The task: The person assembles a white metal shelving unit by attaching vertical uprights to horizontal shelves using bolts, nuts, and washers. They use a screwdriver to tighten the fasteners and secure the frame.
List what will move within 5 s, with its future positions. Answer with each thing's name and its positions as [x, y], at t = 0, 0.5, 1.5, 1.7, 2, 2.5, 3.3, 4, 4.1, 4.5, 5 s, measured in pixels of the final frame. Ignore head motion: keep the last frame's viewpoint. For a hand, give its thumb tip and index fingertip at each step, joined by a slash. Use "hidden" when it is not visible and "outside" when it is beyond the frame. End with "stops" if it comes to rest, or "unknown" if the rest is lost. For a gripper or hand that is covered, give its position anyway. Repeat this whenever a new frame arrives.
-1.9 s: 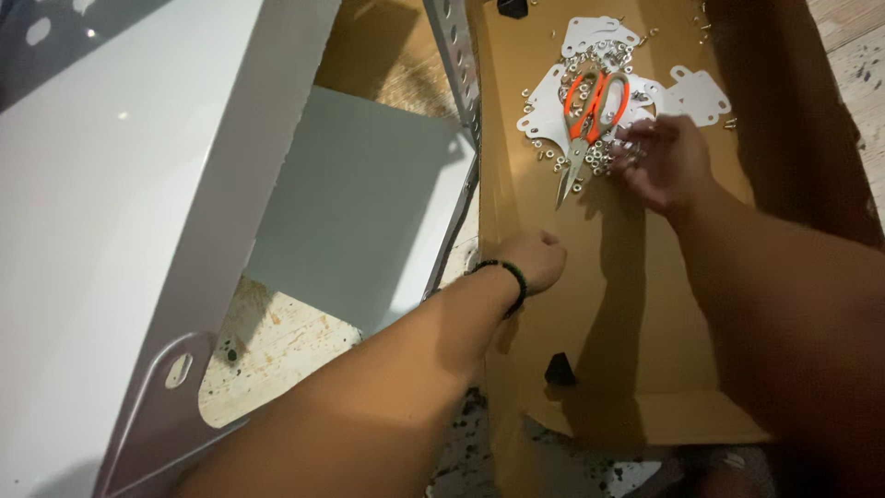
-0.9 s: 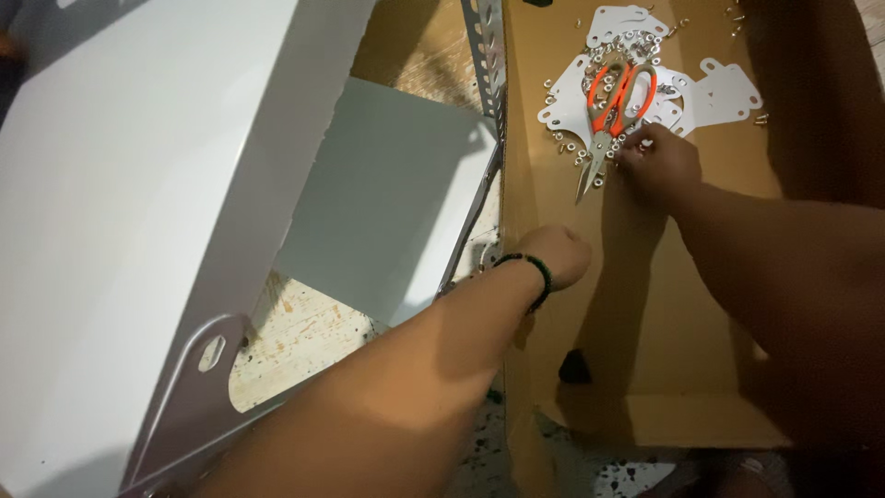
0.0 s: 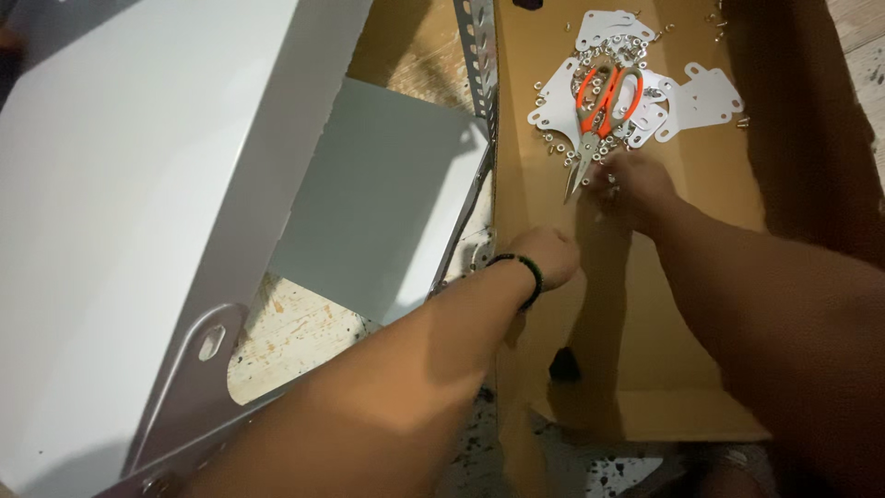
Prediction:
left hand: [572, 251]/[570, 260] [576, 246]/[573, 258] [407, 294]/[409, 322] [268, 372]/[295, 375] [20, 293]/outside outside outside outside outside unknown
right hand: [606, 165]/[601, 169] [587, 189]/[601, 183] [468, 310]/[446, 299] [193, 462]/[199, 485] outside unknown

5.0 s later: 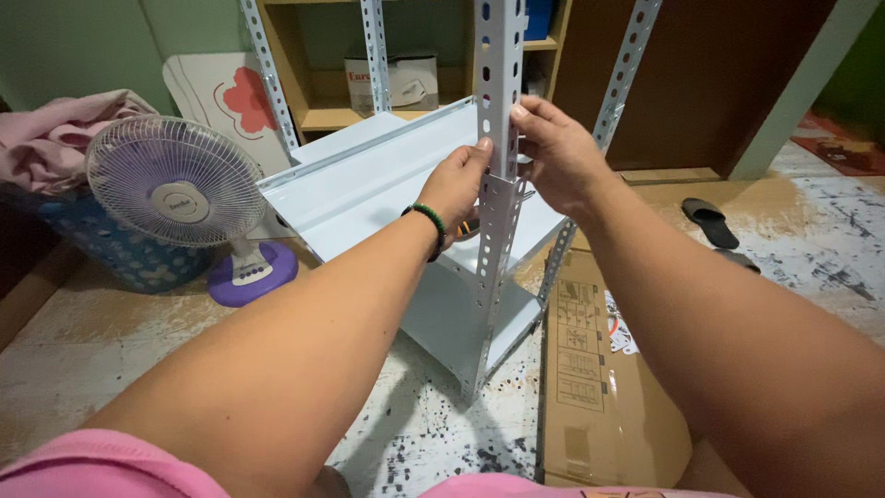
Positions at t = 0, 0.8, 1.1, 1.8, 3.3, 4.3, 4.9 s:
white perforated metal upright: [499, 76] [534, 83] [529, 92] [561, 97] [584, 109] [586, 106] [590, 97]
left hand: [487, 141]/[499, 162] [506, 166]/[501, 188] [509, 174]/[511, 188] [532, 176]/[530, 192] [549, 175]/[551, 181] [547, 177]/[551, 177] [423, 225]/[428, 220]
right hand: [518, 116]/[510, 113] [548, 150]/[506, 181] [552, 143]/[510, 173] [582, 144]/[541, 158] [599, 148]/[563, 159] [590, 152]/[562, 161] [591, 147]/[560, 161]

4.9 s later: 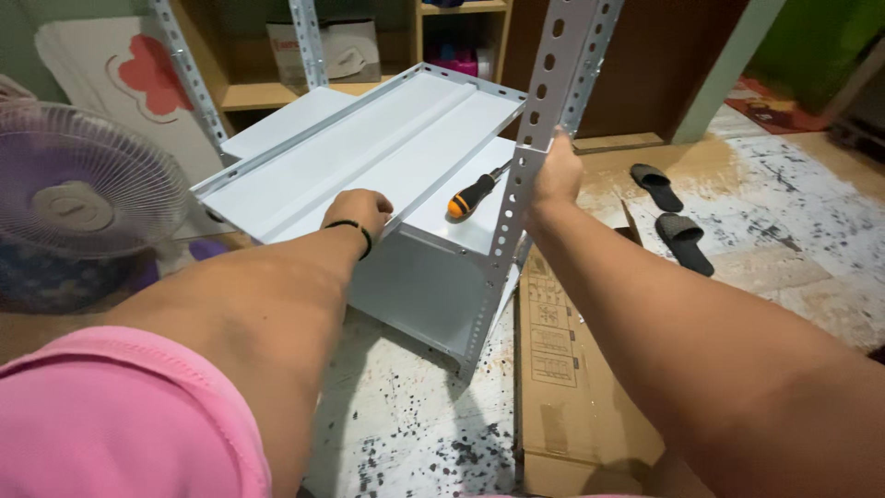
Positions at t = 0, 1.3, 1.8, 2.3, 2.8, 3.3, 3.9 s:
white perforated metal upright: [557, 69] [554, 66] [545, 75] [542, 73] [541, 79] stops
left hand: [381, 218]/[386, 211] [373, 213]/[379, 215] [445, 189]/[448, 179] [511, 169]/[508, 167] [512, 166]/[495, 159] [512, 164]/[514, 146] [512, 161]/[516, 148]

